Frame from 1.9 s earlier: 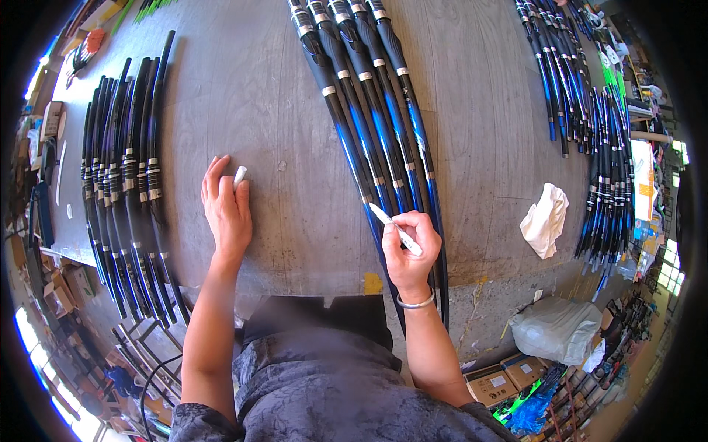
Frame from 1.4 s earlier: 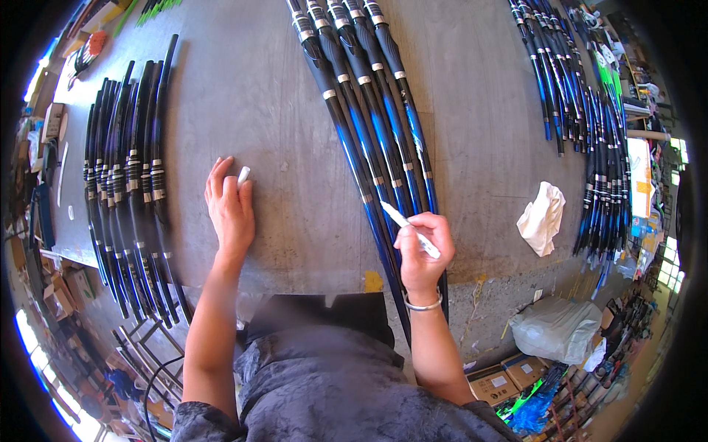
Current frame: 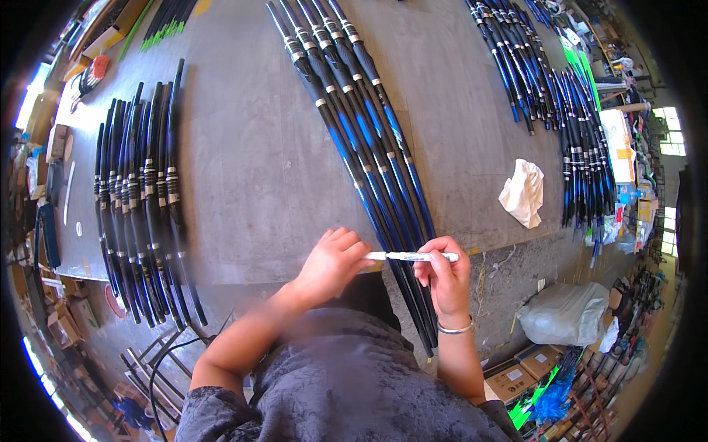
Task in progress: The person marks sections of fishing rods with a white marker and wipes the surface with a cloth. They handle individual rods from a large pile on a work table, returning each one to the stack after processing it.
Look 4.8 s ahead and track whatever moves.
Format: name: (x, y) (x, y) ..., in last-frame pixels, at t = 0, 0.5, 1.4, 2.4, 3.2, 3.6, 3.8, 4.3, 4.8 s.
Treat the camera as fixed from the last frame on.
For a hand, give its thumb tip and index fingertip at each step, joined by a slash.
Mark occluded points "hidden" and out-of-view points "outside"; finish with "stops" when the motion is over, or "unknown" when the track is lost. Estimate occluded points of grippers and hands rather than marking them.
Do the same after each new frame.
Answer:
white marker pen: (419, 256) (421, 271) (480, 204) (489, 194) stops
white marker cap: (375, 255) (388, 263) (467, 188) (478, 179) stops
blue and black fishing rod: (342, 148) (342, 148) (342, 148) (339, 142) (253, 139) (373, 196) (374, 186) (451, 262) (590, 155)
left hand: (369, 264)/(366, 253) (386, 272)/(387, 264) (376, 203)/(372, 171) (318, 95)/(330, 108) (242, 122)/(259, 145) (382, 224)/(405, 244) (290, 175)/(343, 149) (284, 172)/(277, 196) (383, 228)/(405, 259)
right hand: (434, 249)/(427, 251) (422, 275)/(425, 265) (476, 213)/(480, 208) (413, 328)/(425, 318) (406, 371)/(409, 375) (419, 310)/(416, 311) (435, 296)/(448, 292) (555, 325)/(585, 323) (522, 202)/(518, 175)

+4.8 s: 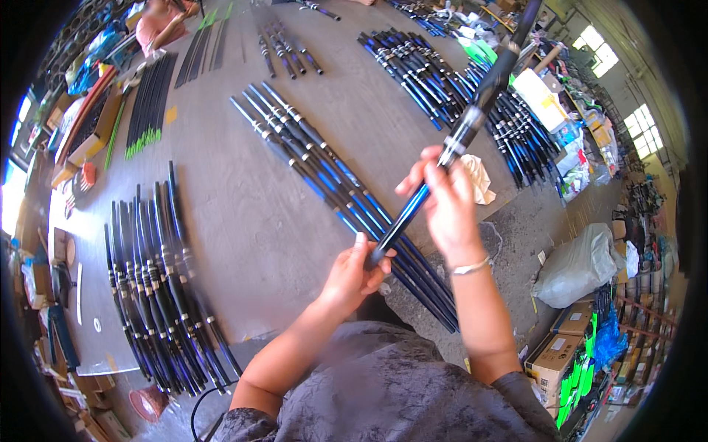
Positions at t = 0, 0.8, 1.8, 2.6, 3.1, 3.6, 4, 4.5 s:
blue and black fishing rod: (473, 116) (442, 103) (289, 150) (241, 195) stops
left hand: (361, 234)/(387, 253) (379, 277)/(368, 257) (332, 301)/(306, 262) (304, 289)/(277, 271) (308, 292)/(290, 283) (309, 292)/(287, 283) (307, 290)/(282, 290) (299, 296)/(285, 295)
right hand: (430, 167)/(422, 154) (432, 118)/(417, 116) (277, 169)/(275, 178) (385, 229)/(382, 226) (393, 244)/(390, 241) (398, 250)/(394, 248) unknown

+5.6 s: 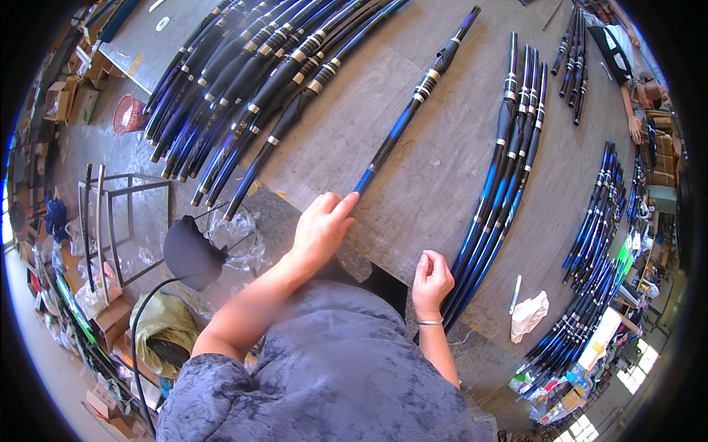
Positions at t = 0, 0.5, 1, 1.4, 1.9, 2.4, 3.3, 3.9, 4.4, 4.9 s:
left hand: (350, 222)/(354, 197) (351, 223)/(360, 195) (351, 225)/(363, 196) (353, 222)/(363, 197) (350, 218)/(351, 194) (349, 219)/(352, 192) (348, 217)/(354, 192) (347, 216)/(355, 192) (346, 215)/(355, 192) (346, 215)/(340, 180)

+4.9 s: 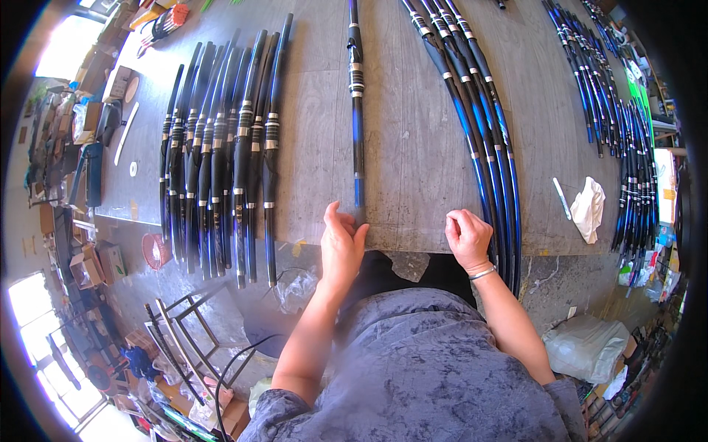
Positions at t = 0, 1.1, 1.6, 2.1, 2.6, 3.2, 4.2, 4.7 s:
blue and black fishing rod: (356, 91) (356, 91) (356, 91) (357, 89) (380, 69) (294, 184) (225, 134) (244, 133)
left hand: (364, 226)/(339, 203) (361, 231)/(334, 209) (362, 231)/(338, 210) (372, 231)/(347, 206) (346, 180)/(340, 147) (260, 205)/(258, 179) (233, 190)/(221, 185) (258, 175)/(245, 166)
right hand: (451, 218)/(455, 219) (453, 217)/(455, 217) (454, 216)/(456, 216) (410, 214)/(413, 201) (423, 205)/(427, 207) (526, 191)/(533, 149) (494, 238)/(499, 226) (484, 258)/(496, 248)

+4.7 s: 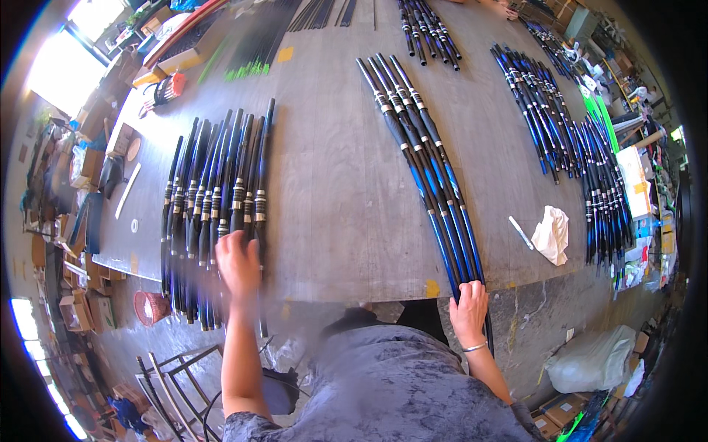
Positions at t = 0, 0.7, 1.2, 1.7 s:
blue and black fishing rod: (421, 190) (403, 210) (375, 212) (371, 228)
left hand: (250, 242)/(240, 234) (359, 137)/(373, 154) (329, 136)/(338, 156) (329, 154)/(337, 174)
right hand: (454, 299)/(463, 288) (475, 365)/(488, 358) (474, 373)/(487, 371) (464, 380)/(478, 376)

